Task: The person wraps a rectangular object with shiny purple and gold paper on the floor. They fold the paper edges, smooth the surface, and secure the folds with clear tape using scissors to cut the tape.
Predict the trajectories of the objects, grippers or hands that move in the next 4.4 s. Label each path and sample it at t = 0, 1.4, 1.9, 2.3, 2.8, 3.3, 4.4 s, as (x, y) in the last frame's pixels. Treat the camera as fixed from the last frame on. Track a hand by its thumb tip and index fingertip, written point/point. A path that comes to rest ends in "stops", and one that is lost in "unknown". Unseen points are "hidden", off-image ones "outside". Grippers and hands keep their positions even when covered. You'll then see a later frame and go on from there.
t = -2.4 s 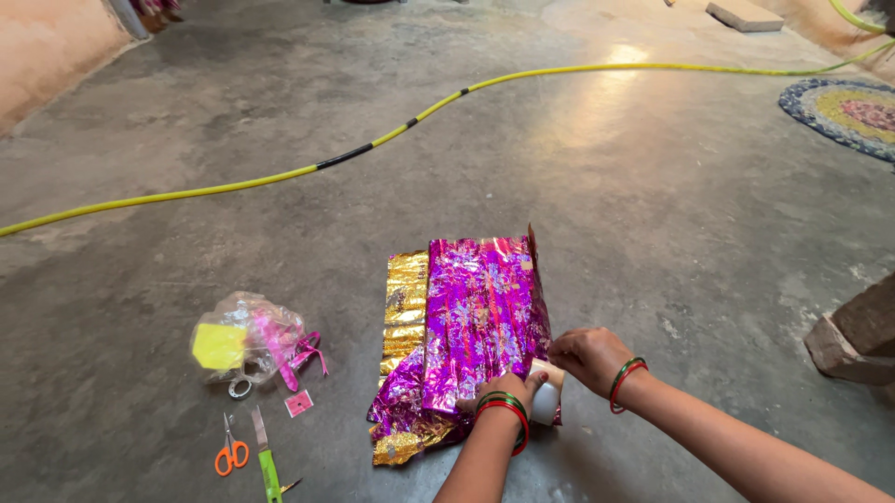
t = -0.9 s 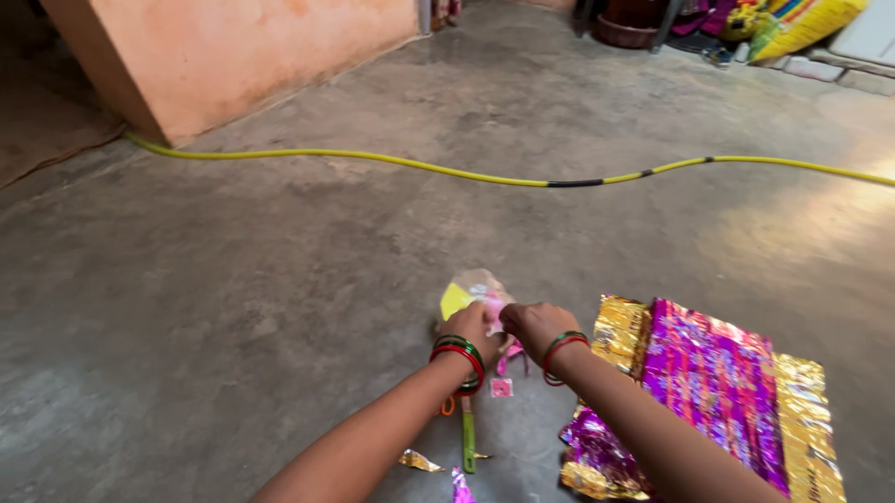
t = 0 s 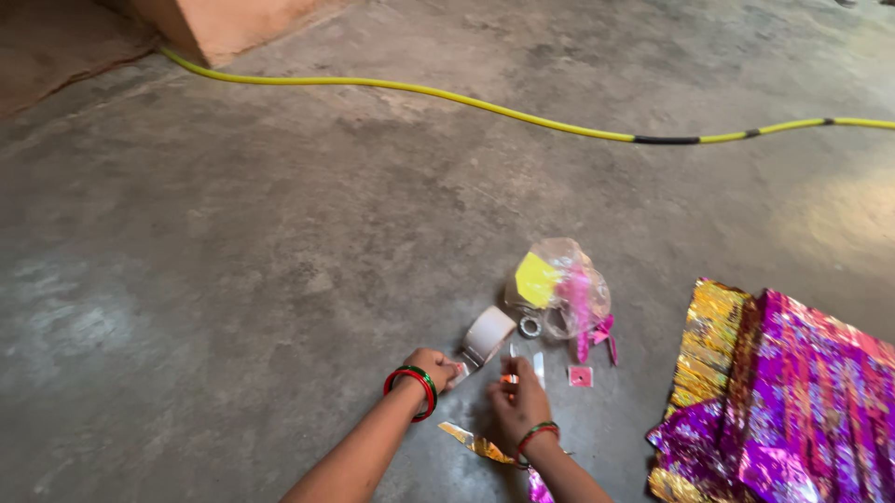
roll of clear tape: (488, 337) (499, 328) (500, 329) (501, 331) (501, 334) (507, 342) (513, 352)
orange-handled scissors: (510, 372) (517, 388) (503, 377) (497, 375) (496, 378) (497, 371) (492, 367)
left hand: (459, 366)/(454, 373) (478, 344)/(478, 348) (477, 344)/(477, 348) (477, 345)/(477, 351) stops
right hand: (495, 388)/(504, 365) (528, 397)/(503, 396) (515, 380)/(486, 384) (509, 373)/(482, 380) (501, 387)/(481, 382) (508, 367)/(483, 378) (505, 355)/(474, 373)

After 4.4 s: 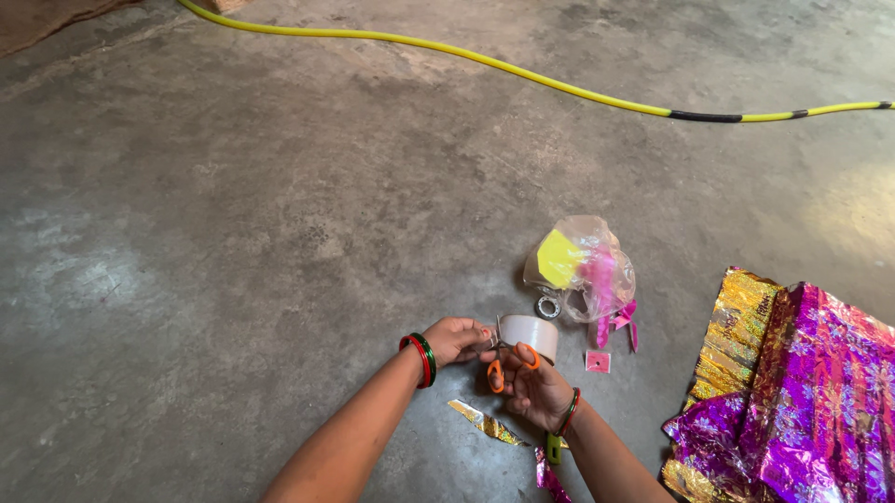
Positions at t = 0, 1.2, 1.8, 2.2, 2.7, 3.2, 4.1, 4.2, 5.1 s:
orange-handled scissors: (506, 356) (507, 374) (507, 366) (510, 371) (510, 366) (507, 361) (506, 381) (505, 378) (526, 394)
cut piece of clear tape: hidden hidden hidden hidden (480, 356) (479, 354) (487, 326) (491, 326) (556, 323)
left hand: (484, 333)/(490, 337) (478, 326)/(484, 330) (484, 333)/(493, 338) (483, 342)/(491, 343) (487, 347)/(487, 354) (484, 348)/(487, 354) (489, 320)/(486, 333) (492, 320)/(490, 338) (551, 320)/(553, 308)
right hand: (521, 343)/(485, 360) (522, 367)/(482, 376) (516, 362)/(489, 368) (518, 365)/(493, 372) (516, 359)/(493, 372) (514, 352)/(493, 368) (511, 389)/(519, 379) (510, 390)/(520, 377) (587, 339)/(568, 338)

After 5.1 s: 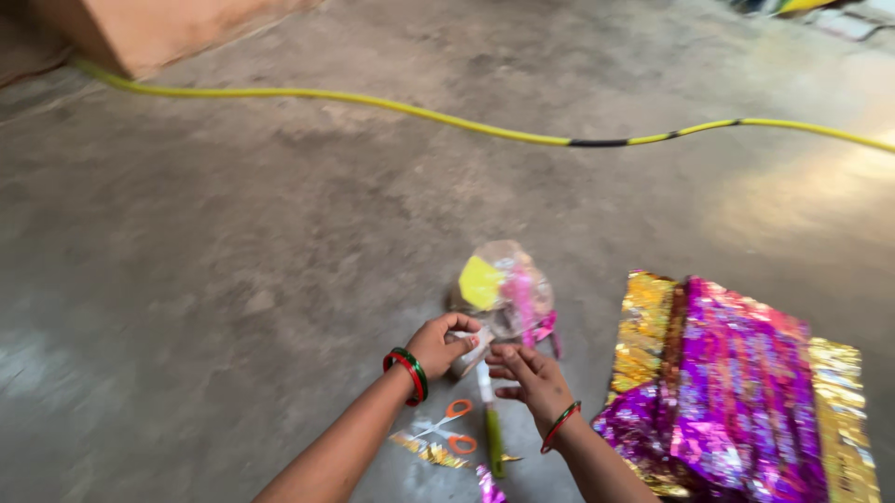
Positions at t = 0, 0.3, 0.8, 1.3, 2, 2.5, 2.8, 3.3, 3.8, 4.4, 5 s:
purple and gold foil-wrapped package: (738, 391) (738, 391) (738, 391) (747, 403) (759, 399) stops
cut piece of clear tape: (482, 344) (571, 366) (817, 467) hidden hidden hidden hidden hidden hidden outside outside
left hand: (478, 341)/(479, 330) (572, 370)/(570, 360) (744, 485)/(732, 465) outside outside outside outside outside outside outside outside
right hand: (509, 353)/(494, 355) (581, 356)/(574, 362) (833, 466)/(833, 476) outside outside outside outside outside outside outside outside

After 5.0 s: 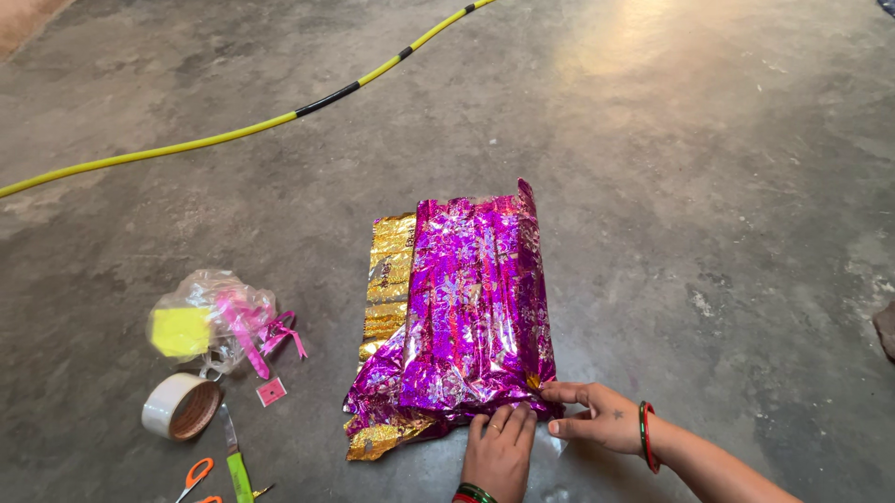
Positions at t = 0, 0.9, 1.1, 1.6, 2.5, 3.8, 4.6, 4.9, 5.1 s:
cut piece of clear tape: (555, 443) (535, 459) (533, 475) (546, 452) (534, 392) (532, 393) hidden hidden hidden
left hand: (525, 442)/(529, 411) (511, 440)/(526, 391) (514, 424)/(532, 390) (516, 430)/(519, 402) (512, 433)/(520, 394) (516, 435)/(524, 394) (519, 434)/(528, 395) stops
right hand: (551, 427)/(541, 392) (534, 447)/(523, 399) (536, 459)/(528, 415) (544, 439)/(529, 415) (535, 401)/(540, 392) (537, 406)/(539, 393) (534, 439)/(536, 405) (548, 443)/(537, 398) (540, 448)/(533, 382)

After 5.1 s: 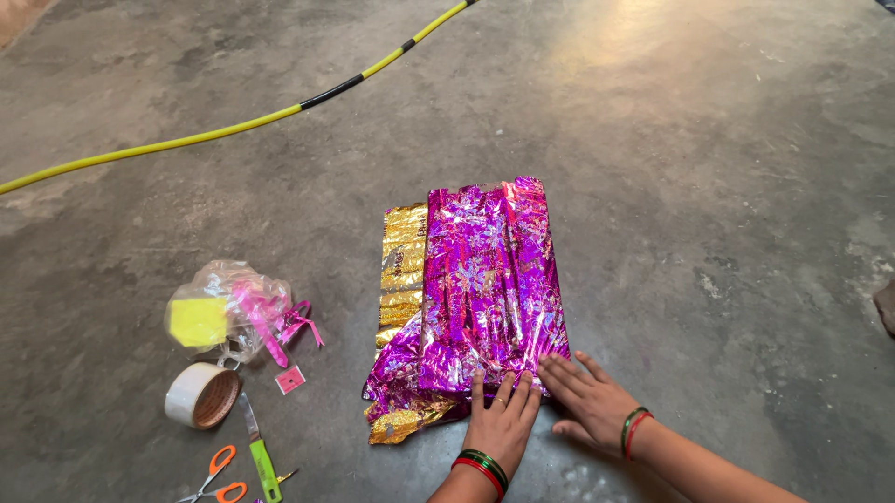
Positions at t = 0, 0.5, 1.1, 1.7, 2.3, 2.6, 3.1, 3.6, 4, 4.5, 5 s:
purple and gold foil-wrapped package: (485, 295) (485, 301) (482, 294) (476, 304) (473, 309) (481, 298) (469, 284) (514, 301) (520, 310) stops
left hand: (525, 420)/(535, 384) (519, 421)/(532, 385) (528, 415)/(537, 373) (479, 413)/(464, 415) (475, 359)/(467, 358) (449, 355)/(438, 351) (415, 356)/(398, 343) (413, 284)/(394, 273) (505, 367)/(477, 327) (526, 376)/(518, 346) (525, 366)/(524, 347)
right hand: (550, 428)/(543, 365) (556, 423)/(554, 355) (546, 449)/(550, 376) (541, 379)/(536, 324) (523, 286)/(520, 261) (533, 241)/(539, 208) (540, 224)/(560, 186) (607, 312)/(616, 300) (629, 308)/(629, 301) (599, 362)/(604, 351) (603, 360)/(606, 347)

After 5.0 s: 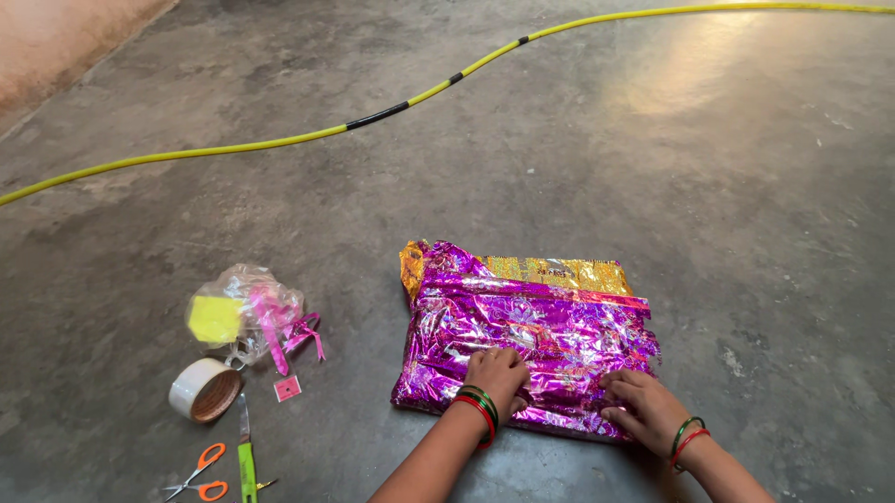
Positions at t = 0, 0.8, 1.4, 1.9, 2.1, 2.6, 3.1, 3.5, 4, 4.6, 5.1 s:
purple and gold foil-wrapped package: (527, 348) (533, 348) (534, 351) (539, 353) (536, 355) (544, 360) (534, 357) (537, 353) (529, 350) (511, 339) (511, 339)
roll of clear tape: (206, 390) (206, 390) (206, 390) (206, 390) (206, 390) (206, 390) (206, 390) (206, 390) (206, 390) (228, 385) (246, 381)
left hand: (522, 405)/(524, 384) (536, 376)/(529, 365) (518, 398)/(505, 368) (512, 438)/(483, 374) (531, 445)/(514, 376) (581, 436)/(577, 389) (544, 462)/(527, 372) (533, 459)/(515, 369) (496, 415)/(493, 335) (279, 352)/(278, 301) (264, 377)/(268, 370)
right hand: (603, 411)/(608, 398) (627, 390)/(629, 380) (538, 446)/(546, 380) (572, 440)/(592, 374) (570, 442)/(596, 372) (576, 466)/(596, 386) (569, 454)/(597, 382) (570, 457)/(604, 382) (497, 407)/(513, 329) (286, 340)/(304, 284) (287, 390)/(306, 354)

